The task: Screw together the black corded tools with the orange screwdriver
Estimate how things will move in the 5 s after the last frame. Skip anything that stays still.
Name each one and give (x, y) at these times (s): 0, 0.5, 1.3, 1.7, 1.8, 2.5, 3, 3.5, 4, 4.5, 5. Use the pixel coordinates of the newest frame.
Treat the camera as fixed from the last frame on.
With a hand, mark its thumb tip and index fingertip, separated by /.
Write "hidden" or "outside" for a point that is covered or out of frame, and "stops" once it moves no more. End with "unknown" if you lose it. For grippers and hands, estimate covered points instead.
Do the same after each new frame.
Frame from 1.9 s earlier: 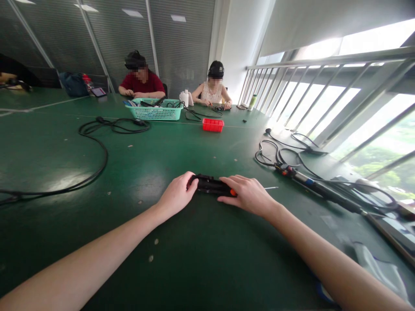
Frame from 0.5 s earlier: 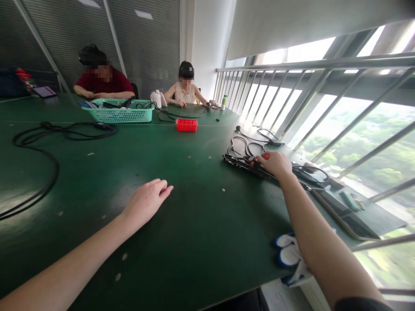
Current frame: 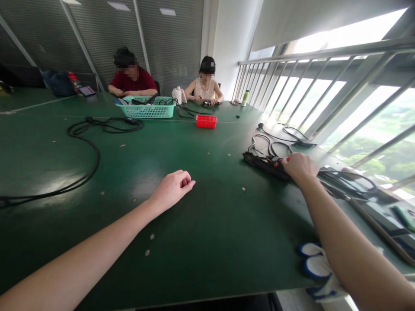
black corded electric tool: (278, 171) (273, 167) (261, 161) (267, 162) (267, 162) (273, 174) (292, 166) (290, 164) (297, 162) (223, 166) (218, 165)
orange screwdriver: (288, 160) (284, 158) (275, 160) (275, 160) (273, 161) (271, 166) (298, 161) (299, 159) (296, 163) (270, 166) (240, 169)
long black housing shell: (266, 165) (265, 162) (261, 159) (262, 159) (261, 160) (261, 171) (284, 162) (283, 160) (283, 160) hidden hidden
small black cover piece: hidden hidden hidden (191, 184) (191, 185) (190, 184) (191, 185) (191, 184) (195, 190) (185, 165) (192, 164)
left hand: (196, 180)/(189, 186) (186, 165)/(184, 168) (200, 186)/(195, 173) (198, 186)/(199, 182) (198, 186)/(200, 184) (199, 186)/(197, 183) (199, 186)/(199, 183) (198, 186)/(199, 183) (204, 194)/(207, 188) (196, 167)/(199, 163) (200, 169)/(202, 158)
right hand: (282, 158)/(289, 162) (282, 157)/(286, 158) (259, 165)/(267, 161) (261, 165)/(269, 162) (262, 166)/(268, 162) (258, 174)/(261, 165) (287, 164)/(292, 158) (289, 164)/(291, 156) (287, 165)/(285, 159) (219, 168)/(211, 157) (214, 169)/(205, 159)

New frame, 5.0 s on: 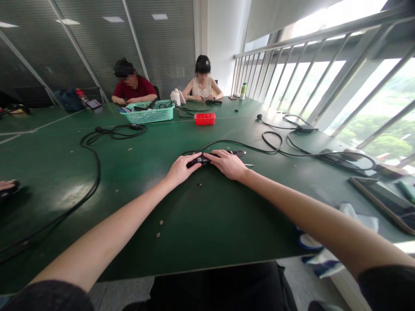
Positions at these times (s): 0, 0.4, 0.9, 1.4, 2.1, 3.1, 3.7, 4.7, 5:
black corded electric tool: (213, 159) (216, 160) (215, 162) (213, 165) (210, 167) (218, 164) (212, 167) stops
orange screwdriver: (239, 163) (211, 180) (237, 177) (224, 168) (221, 168) (211, 190) (221, 170) stops
left hand: (201, 166)/(203, 156) (202, 170)/(203, 156) (204, 174)/(205, 159) (208, 177)/(207, 161) (210, 178)/(207, 162) (206, 174)/(204, 161) (207, 176)/(205, 163) (209, 179)/(207, 164) (210, 179)/(207, 164)
right hand: (214, 165)/(205, 157) (205, 180)/(199, 179) (205, 185)/(206, 186) (216, 168)/(216, 167) (214, 169)/(211, 168) (202, 192)/(199, 191) (214, 172)/(213, 170) (215, 169)/(212, 167) (215, 168)/(214, 168)

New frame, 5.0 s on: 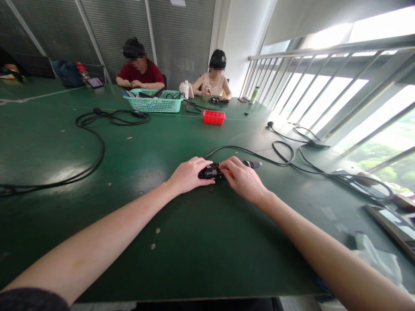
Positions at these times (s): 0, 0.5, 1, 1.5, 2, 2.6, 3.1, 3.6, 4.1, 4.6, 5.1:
black corded electric tool: (219, 171) (218, 171) (218, 170) (219, 171) (219, 171) (219, 170) (220, 170) (220, 171) (220, 171) (220, 171) (229, 169)
orange screwdriver: (230, 173) (230, 173) (234, 173) (233, 174) (234, 171) (235, 171) (234, 172) (234, 171) (235, 170) (235, 171) (222, 191)
right hand: (223, 170)/(221, 169) (222, 171)/(219, 170) (223, 170)/(220, 170) (224, 171)/(217, 169) (224, 171)/(222, 171) (224, 171)/(224, 171) (225, 173)/(225, 173) (225, 173)/(226, 173) (225, 173)/(227, 173) (225, 174)/(228, 173) (212, 198)/(212, 194)

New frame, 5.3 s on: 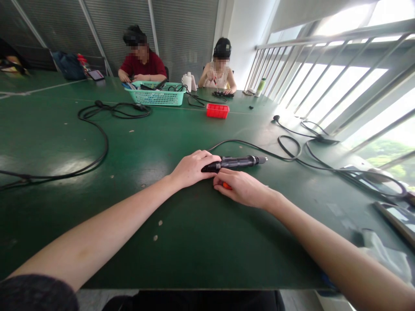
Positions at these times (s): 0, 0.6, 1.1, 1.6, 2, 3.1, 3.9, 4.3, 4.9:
black corded electric tool: (232, 162) (224, 167) (222, 169) (222, 169) (222, 169) (223, 165) stops
orange screwdriver: (226, 185) (238, 166) (235, 168) (236, 169) (236, 168) (240, 159) (244, 165) (241, 165) (238, 167)
left hand: (217, 173)/(220, 162) (218, 179)/(220, 164) (219, 180)/(221, 165) (219, 180)/(221, 165) (219, 178)/(221, 166) (215, 159)/(215, 155) (207, 174)/(206, 169) stops
right hand: (218, 187)/(217, 188) (228, 163)/(228, 164) (226, 164)/(226, 164) (226, 166)/(225, 167) (226, 164)/(226, 165) (233, 161)/(233, 158) (231, 171)/(237, 160) (231, 169)/(234, 161) (233, 171)/(230, 165)

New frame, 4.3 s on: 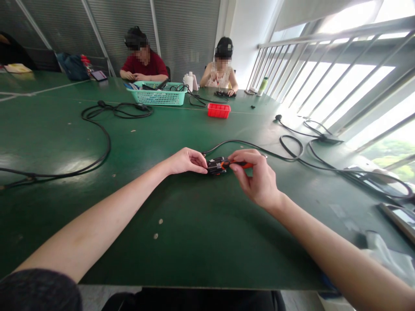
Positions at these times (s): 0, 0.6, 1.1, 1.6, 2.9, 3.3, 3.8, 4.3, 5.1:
orange screwdriver: (241, 164) (238, 166) (239, 166) (234, 167) (252, 157) (255, 156) (252, 153) (251, 156) (238, 163)
right hand: (231, 168)/(234, 160) (234, 170)/(230, 164) (230, 170)/(234, 159) (227, 174)/(225, 167) (240, 159)/(248, 144) (245, 154)/(248, 148) (240, 156)/(249, 145) (239, 159)/(244, 151) (225, 168)/(233, 157)

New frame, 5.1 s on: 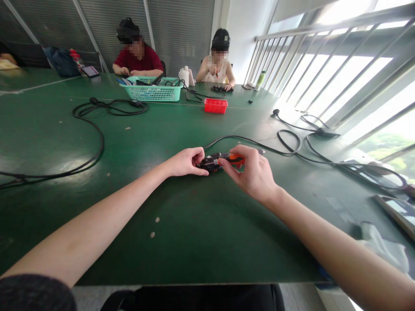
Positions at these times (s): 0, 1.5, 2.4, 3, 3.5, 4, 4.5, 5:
orange screwdriver: (235, 159) (253, 154) (249, 148) (256, 148) (249, 148) (242, 162) (230, 162) (238, 160)
left hand: (209, 174)/(199, 162) (213, 173)/(200, 163) (213, 173)/(200, 162) (215, 173)/(210, 161) (215, 173)/(213, 163) (215, 173)/(210, 163) stops
right hand: (222, 164)/(230, 153) (241, 151)/(249, 142) (237, 148)/(245, 143) (242, 147)/(257, 138) (236, 150)/(248, 138) (227, 163)/(234, 156) (220, 166)/(226, 157) (229, 162)/(234, 153)

